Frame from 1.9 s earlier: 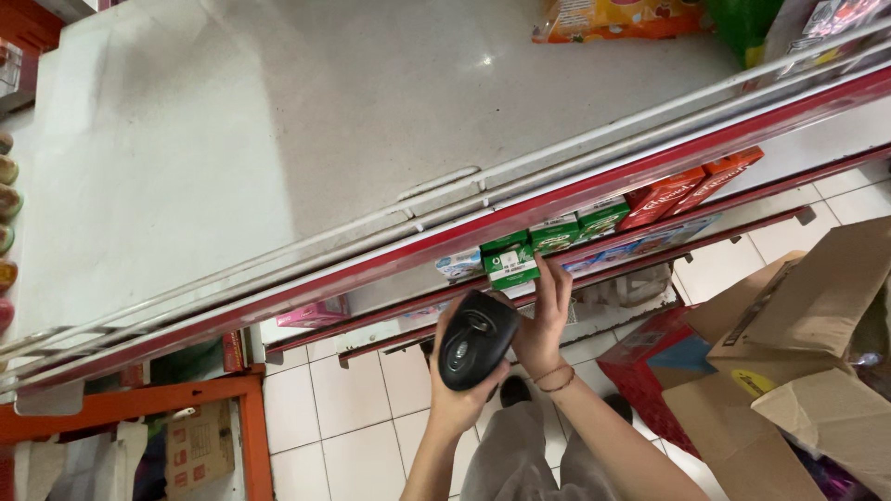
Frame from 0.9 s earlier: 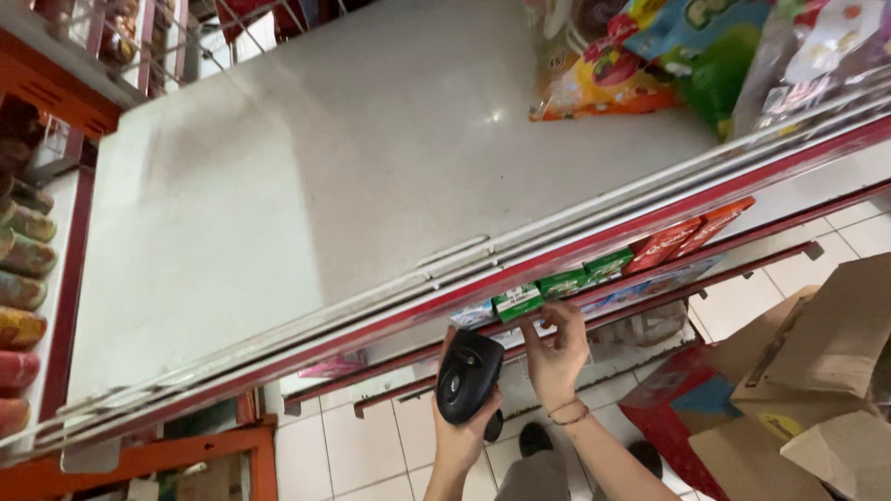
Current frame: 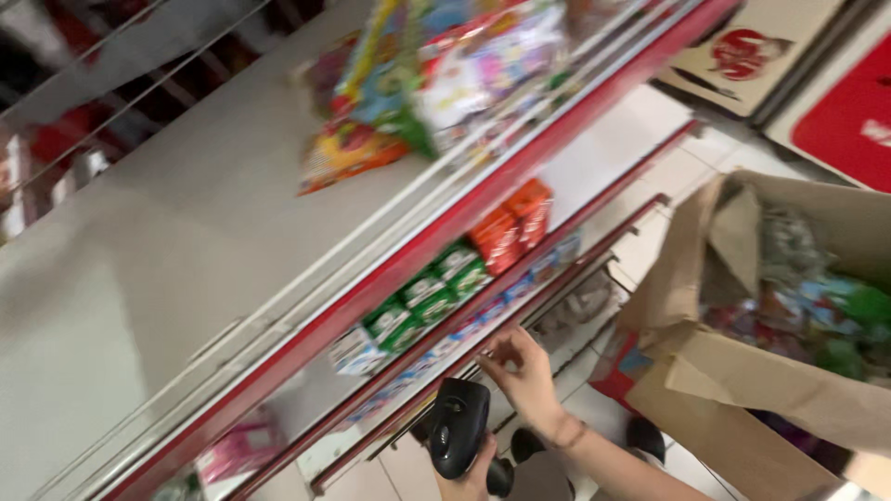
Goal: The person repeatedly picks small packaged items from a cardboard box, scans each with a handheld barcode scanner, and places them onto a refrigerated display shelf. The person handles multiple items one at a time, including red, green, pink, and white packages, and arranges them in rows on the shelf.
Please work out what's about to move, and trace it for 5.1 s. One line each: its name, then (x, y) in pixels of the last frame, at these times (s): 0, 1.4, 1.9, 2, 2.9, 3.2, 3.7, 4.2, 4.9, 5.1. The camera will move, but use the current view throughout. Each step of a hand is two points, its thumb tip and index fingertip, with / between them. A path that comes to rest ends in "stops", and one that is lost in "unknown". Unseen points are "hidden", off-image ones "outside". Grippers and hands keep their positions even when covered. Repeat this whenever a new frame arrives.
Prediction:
black handheld barcode scanner: (458, 426) (709, 254) (717, 249) (713, 245) (728, 239) (733, 237) (730, 242) (723, 339) (754, 453) (743, 478)
white and blue milk carton: hidden hidden hidden hidden hidden hidden outside outside (834, 367) (798, 378)
left hand: (494, 439)/(475, 418) (744, 271)/(728, 256) (753, 265)/(734, 250) (750, 261)/(728, 247) (764, 254)/(741, 241) (769, 251)/(748, 239) (768, 258)/(751, 245) (780, 364)/(766, 351) (755, 477)/(729, 411) outside/(710, 435)
right hand: (479, 360)/(493, 351) (685, 370)/(681, 364) (762, 330)/(745, 321) (800, 323)/(788, 301) (827, 391)/(807, 375) (804, 382)/(798, 383) outside outside (865, 344)/(798, 348) (827, 352)/(766, 365)

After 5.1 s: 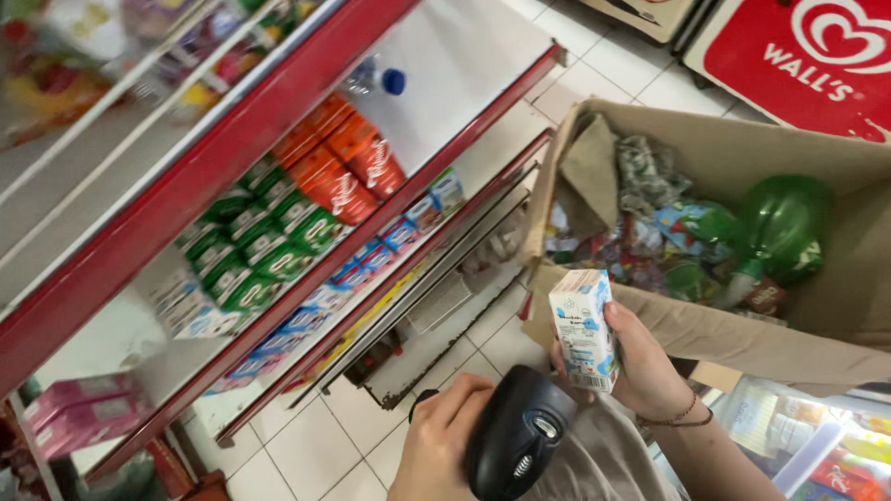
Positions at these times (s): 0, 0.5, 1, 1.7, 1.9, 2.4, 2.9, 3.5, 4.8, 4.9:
black handheld barcode scanner: (518, 433) (416, 469) (314, 489) (179, 462) (182, 445) (175, 442) (172, 433) (188, 418) (427, 271) (455, 254)
white and blue milk carton: (585, 330) (461, 363) (334, 386) (178, 391) (178, 378) (165, 368) (164, 363) (146, 339) stops
left hand: (511, 466)/(496, 395) outside/(430, 459) outside/(324, 468) (211, 471)/(150, 425) (212, 457)/(153, 407) (210, 447)/(145, 404) (206, 440)/(144, 395) (222, 422)/(160, 388) (467, 293)/(468, 265) (490, 272)/(485, 249)
right hand: (613, 301)/(565, 318) (502, 339)/(469, 327) (365, 395)/(363, 336) (241, 389)/(207, 358) (237, 372)/(207, 343) (236, 367)/(207, 343) (223, 361)/(215, 353) (212, 354)/(216, 351) (596, 272)/(589, 246) (603, 287)/(592, 265)

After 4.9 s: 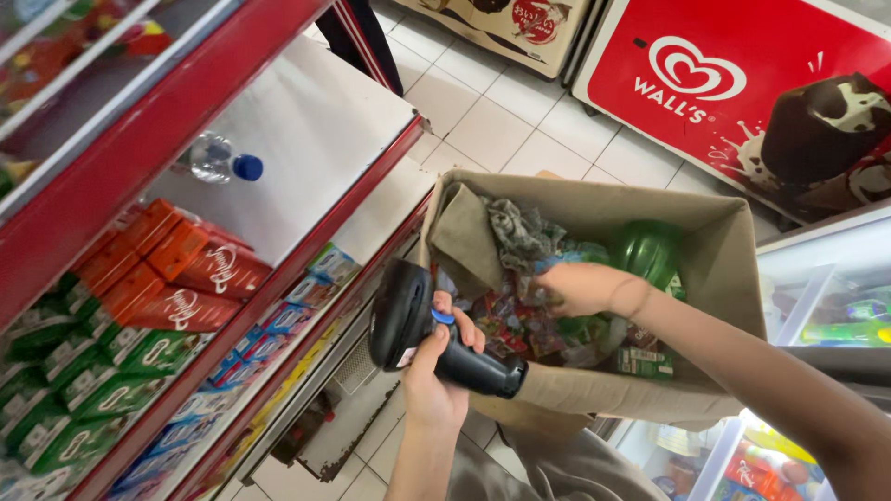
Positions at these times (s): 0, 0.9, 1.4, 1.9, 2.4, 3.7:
black handheld barcode scanner: (411, 320) (420, 293) (420, 298) (429, 294) (441, 296) (528, 367)
green Milo drink carton: (646, 362) hidden hidden hidden hidden (618, 325)
left hand: (447, 333)/(439, 309) (447, 300)/(446, 289) (449, 305)/(445, 293) (458, 304)/(454, 293) (466, 304)/(464, 289) (578, 413)/(552, 313)
right hand: (551, 314)/(538, 295) (582, 381)/(586, 380) (604, 383)/(596, 380) (607, 380)/(591, 376) (605, 376)/(581, 372) (660, 364)/(614, 281)

